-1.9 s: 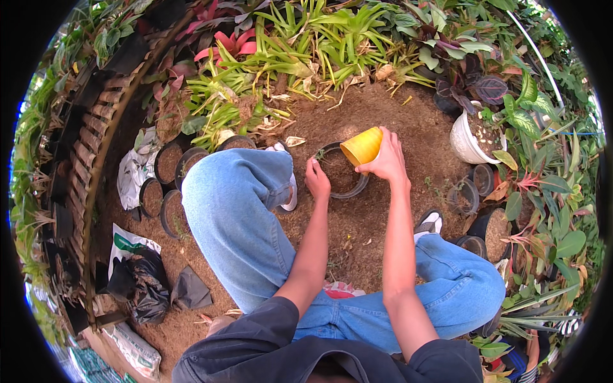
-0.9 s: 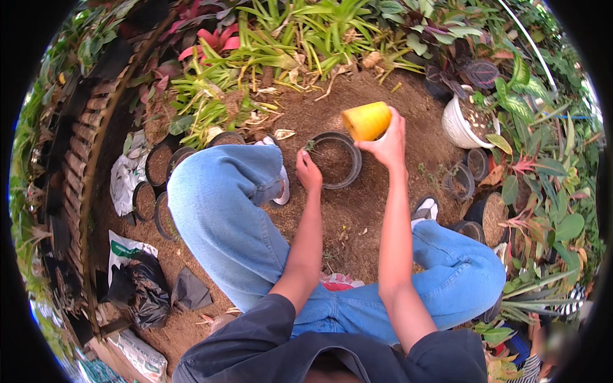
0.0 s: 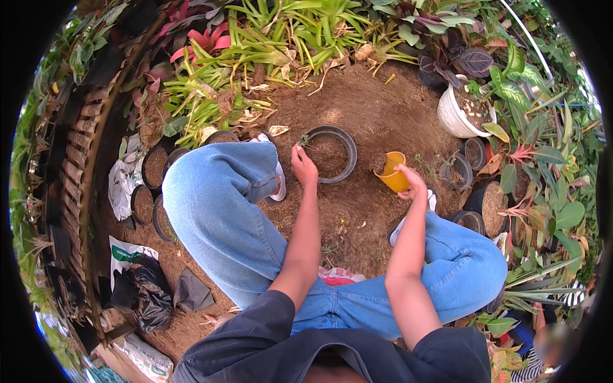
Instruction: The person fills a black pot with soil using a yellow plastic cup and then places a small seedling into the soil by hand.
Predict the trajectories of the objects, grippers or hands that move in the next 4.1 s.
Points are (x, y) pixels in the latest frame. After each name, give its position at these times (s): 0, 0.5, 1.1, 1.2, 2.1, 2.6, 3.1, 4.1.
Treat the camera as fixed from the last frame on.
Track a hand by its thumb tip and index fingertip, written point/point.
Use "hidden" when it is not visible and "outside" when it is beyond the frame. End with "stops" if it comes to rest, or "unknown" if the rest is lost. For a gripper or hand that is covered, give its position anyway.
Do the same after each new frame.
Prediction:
yellow plastic cup: (392, 171) (371, 158) (359, 156) (356, 151) (342, 144) (350, 133) (392, 145) (408, 160)
right hand: (394, 166)/(399, 169) (373, 155)/(383, 148) (343, 155)/(374, 138) (341, 154)/(370, 134) (341, 166)/(350, 124) (345, 152)/(365, 112) (391, 150)/(412, 136) (415, 159)/(417, 160)

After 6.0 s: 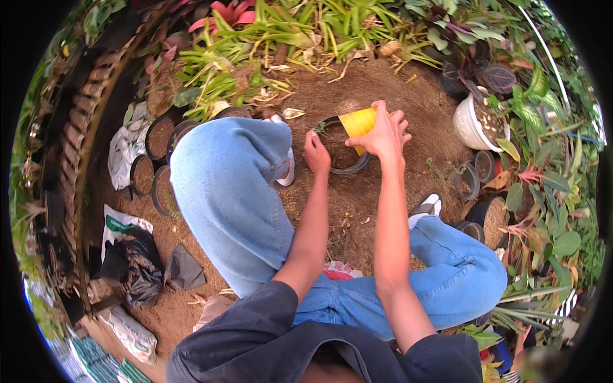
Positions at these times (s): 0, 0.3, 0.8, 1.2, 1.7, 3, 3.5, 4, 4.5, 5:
yellow plastic cup: (360, 128) (414, 151) (391, 175) (399, 173) (400, 141) (360, 127) (366, 125) (423, 163) (402, 165) (394, 174)
right hand: (354, 142)/(381, 106) (411, 148)/(435, 145) (390, 163)/(409, 170) (409, 164)/(409, 176) (409, 139)/(416, 137) (356, 147)/(371, 105) (358, 140)/(379, 103) (421, 158)/(444, 161) (393, 163)/(418, 164) (391, 165)/(409, 169)

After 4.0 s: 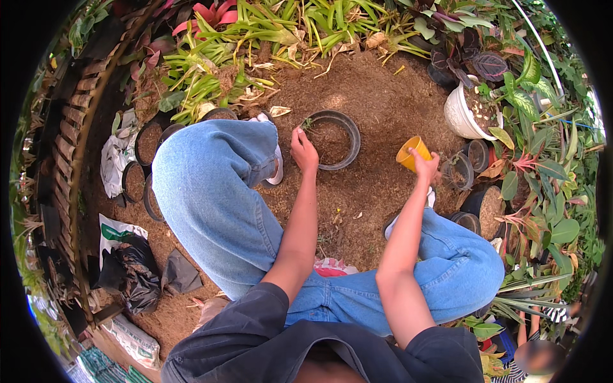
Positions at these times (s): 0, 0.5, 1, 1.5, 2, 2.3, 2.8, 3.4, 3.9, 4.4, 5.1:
yellow plastic cup: (413, 154) (391, 157) (384, 166) (395, 149) (363, 138) (348, 138) (354, 133) (361, 126) (411, 160) (397, 157) (384, 121)
right hand: (410, 150)/(434, 151) (382, 156)/(408, 155) (380, 158)/(399, 161) (406, 150)/(409, 145) (354, 141)/(382, 117) (341, 147)/(368, 117) unknown

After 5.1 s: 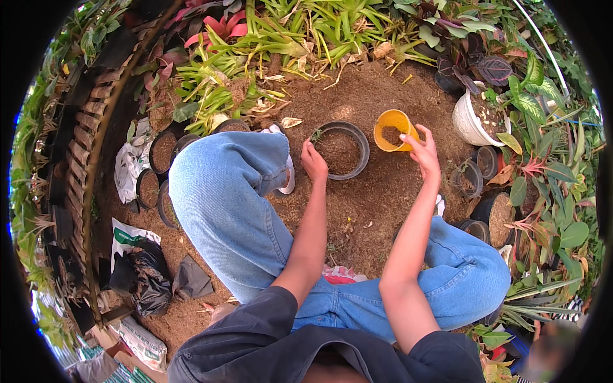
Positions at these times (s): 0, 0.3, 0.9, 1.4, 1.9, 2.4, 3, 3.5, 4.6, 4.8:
yellow plastic cup: (396, 131) (370, 126) (350, 115) (385, 107) (398, 189) (383, 183) (395, 155) (371, 145) (404, 131) (442, 151)
right hand: (402, 137)/(416, 128) (369, 137)/(391, 105) (358, 143)/(364, 96) (379, 124)/(415, 96) (395, 180)/(406, 183) (386, 163)/(398, 176) (404, 157)/(411, 147) (364, 156)/(393, 121) (403, 136)/(432, 122) (435, 150)/(462, 157)

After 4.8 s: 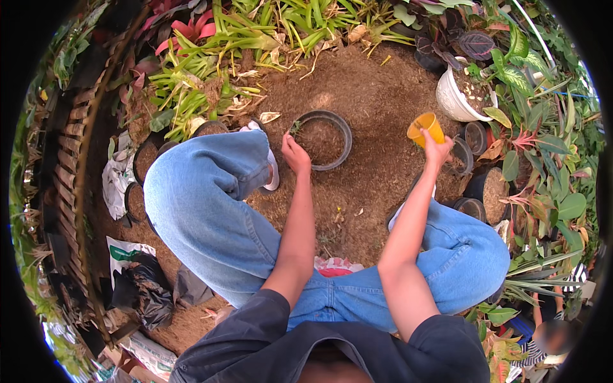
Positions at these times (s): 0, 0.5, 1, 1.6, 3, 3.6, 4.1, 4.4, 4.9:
yellow plastic cup: (425, 130) (404, 135) (390, 153) (370, 128) (337, 127) (398, 122) (379, 151) (386, 152) (377, 115)
right hand: (419, 130)/(447, 134) (389, 146)/(420, 130) (388, 150)/(407, 153) (376, 130)/(390, 112) (333, 143)/(357, 102) (398, 123)/(423, 116) (365, 149)/(396, 151) (391, 146)/(396, 151) (383, 118)/(398, 107)

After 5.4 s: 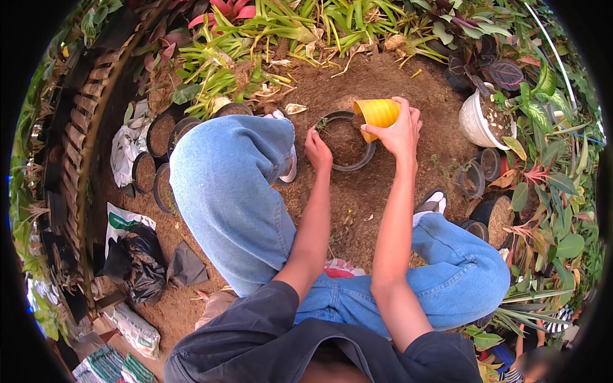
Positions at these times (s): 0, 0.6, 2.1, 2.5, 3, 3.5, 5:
yellow plastic cup: (376, 117) (363, 110) (402, 162) (391, 120) (353, 110) (357, 102) (407, 131)
right hand: (368, 130)/(398, 99) (365, 138)/(378, 92) (414, 158)/(413, 160) (394, 130)/(410, 108) (358, 136)/(367, 96) (362, 128)/(378, 88) (412, 142)/(426, 132)

